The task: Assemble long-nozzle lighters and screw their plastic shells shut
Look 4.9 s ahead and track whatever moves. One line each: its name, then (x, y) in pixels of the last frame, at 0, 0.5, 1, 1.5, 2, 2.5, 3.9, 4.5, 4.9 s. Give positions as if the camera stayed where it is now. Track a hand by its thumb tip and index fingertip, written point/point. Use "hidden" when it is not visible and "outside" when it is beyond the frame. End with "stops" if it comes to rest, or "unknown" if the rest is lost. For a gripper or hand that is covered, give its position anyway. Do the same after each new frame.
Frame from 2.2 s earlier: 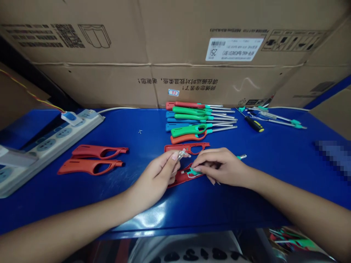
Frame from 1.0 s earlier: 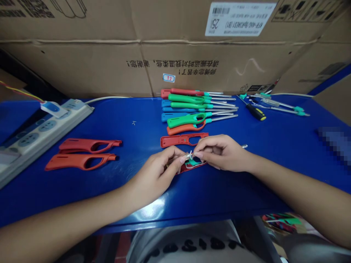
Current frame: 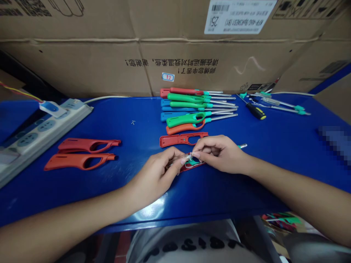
red long-nozzle lighter body: (192, 164) (192, 164) (192, 164) (192, 164) (192, 164) (192, 164) (190, 154) stops
small clear gas tank: (186, 159) (187, 157) (186, 158) (186, 156) (185, 156) (179, 157) (177, 159) (175, 160) (174, 159)
left hand: (187, 158)/(186, 166) (188, 159)/(187, 164) (189, 161)/(188, 165) (189, 160)/(187, 164) (189, 159)/(187, 163) (181, 162)/(180, 160) (174, 164)/(176, 163) (173, 163)/(171, 163) (172, 162)/(170, 162)
right hand: (192, 157)/(194, 158) (191, 155)/(195, 155) (191, 155)/(199, 155) (190, 154)/(198, 153) (191, 150)/(198, 152) (199, 129)/(199, 140) (194, 177)/(181, 167) stops

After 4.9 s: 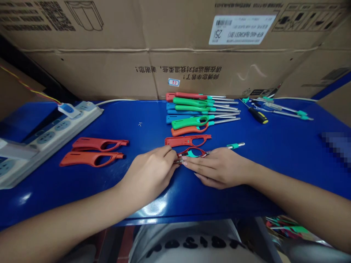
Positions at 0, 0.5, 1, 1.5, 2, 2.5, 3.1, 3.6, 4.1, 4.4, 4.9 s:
red plastic shell half: (187, 140) (187, 140) (187, 140) (187, 140) (187, 140) (187, 140) (191, 149) (189, 156) (188, 156) (190, 156) (192, 150)
left hand: (176, 162)/(175, 162) (174, 164)/(174, 163) (174, 162)/(175, 157) (170, 164)/(174, 162) (183, 167)/(191, 158) (182, 164)/(190, 160) (180, 155)/(184, 145) (177, 163)/(180, 158) (179, 165)/(182, 158) (180, 166)/(179, 160) (186, 158)/(184, 153)
right hand: (199, 177)/(184, 166) (196, 173)/(182, 161) (209, 156)/(206, 155) (205, 158)/(204, 157) (206, 157)/(207, 157) (209, 144)/(202, 144) (204, 142)/(208, 145) (201, 163)/(198, 152) (204, 162)/(206, 154) (205, 161)/(212, 157) (208, 152)/(210, 149)

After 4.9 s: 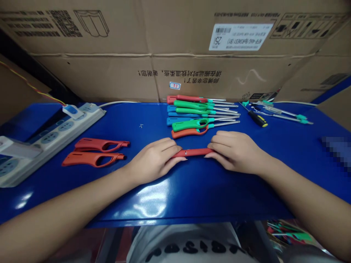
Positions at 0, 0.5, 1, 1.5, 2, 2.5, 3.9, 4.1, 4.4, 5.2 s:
red long-nozzle lighter body: (195, 153) (195, 142) (196, 146) (195, 147) (195, 145) (193, 140) (193, 158) (193, 160) (193, 162) (191, 160)
red plastic shell half: (191, 152) (189, 141) (190, 147) (190, 148) (190, 146) (187, 141) (187, 157) stops
black and yellow screwdriver: (258, 119) (258, 119) (258, 119) (258, 119) (258, 119) (258, 119) (269, 107) (282, 80) (172, 126) (161, 121)
left hand: (185, 160)/(184, 154) (179, 142)/(177, 145) (181, 142)/(184, 151) (182, 156)/(185, 149) (179, 153)/(184, 146) (177, 150)/(180, 144) (179, 163)/(184, 151) (177, 165)/(187, 154) (180, 166)/(190, 158) (184, 167)/(193, 157)
right hand: (208, 154)/(210, 151) (211, 145)/(210, 138) (206, 150)/(207, 148) (207, 149)/(205, 143) (210, 146)/(208, 138) (217, 139)/(215, 136) (250, 110)/(251, 110) (226, 113)/(223, 111) (164, 129)/(163, 125) (157, 123)/(157, 119)

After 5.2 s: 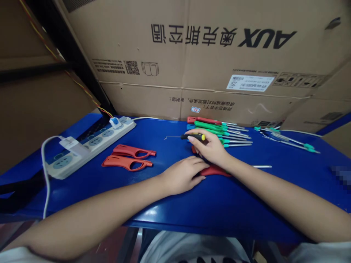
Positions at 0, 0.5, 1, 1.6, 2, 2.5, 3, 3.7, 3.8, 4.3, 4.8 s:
red long-nozzle lighter body: (215, 171) (223, 168) (223, 168) (223, 168) (223, 168) (223, 168) (220, 168) stops
red plastic shell half: (212, 170) (219, 168) stops
black and yellow screwdriver: (193, 137) (241, 136) (239, 143) (259, 153) (259, 149) (259, 142) (246, 143) (244, 146) (244, 146) (245, 148) (238, 144)
tiny metal screw: (165, 138) (200, 151) (198, 159) (209, 188) (207, 185) (212, 182) (207, 167) stops
left hand: (205, 178)/(213, 170) (209, 168)/(206, 156) (206, 162)/(204, 162) (221, 193)/(214, 197) (220, 189)/(213, 195) (218, 184)/(215, 175) (205, 175)/(211, 163) (204, 175)/(211, 164) (205, 175)/(211, 164) (205, 174)/(211, 164) (205, 174)/(209, 168)
right hand: (188, 137)/(186, 134) (249, 121)/(239, 133) (244, 128)/(233, 141) (231, 150)/(237, 137) (223, 160)/(225, 133) (228, 151)/(234, 126) (224, 152)/(240, 126) (221, 155)/(237, 131) (221, 156)/(238, 132) (220, 159)/(241, 135) (222, 154)/(223, 129)

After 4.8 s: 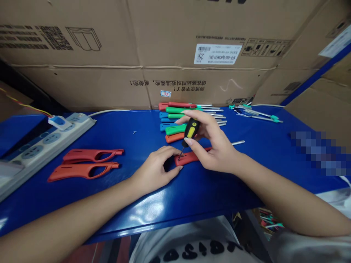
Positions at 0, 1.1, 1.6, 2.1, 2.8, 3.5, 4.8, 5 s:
black and yellow screwdriver: (190, 131) (180, 132) (181, 130) (182, 135) (183, 136) (187, 134) (182, 131) (180, 132)
right hand: (188, 142)/(183, 113) (179, 129)/(164, 115) (175, 137)/(164, 120) (178, 130)/(170, 116) (182, 137)/(170, 124) (180, 131)/(175, 120) (180, 136)/(166, 117) (181, 133)/(168, 117)

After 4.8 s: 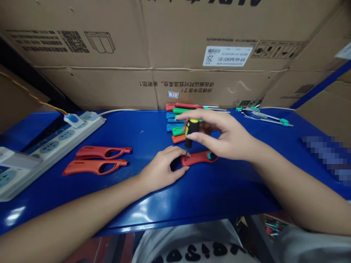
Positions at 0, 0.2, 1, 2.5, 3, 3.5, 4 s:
right hand: (190, 137)/(176, 118) (191, 134)/(178, 118) (194, 130)/(177, 122) (188, 146)/(181, 132) (196, 135)/(181, 127) (197, 127)/(181, 125) (187, 145)/(181, 129)

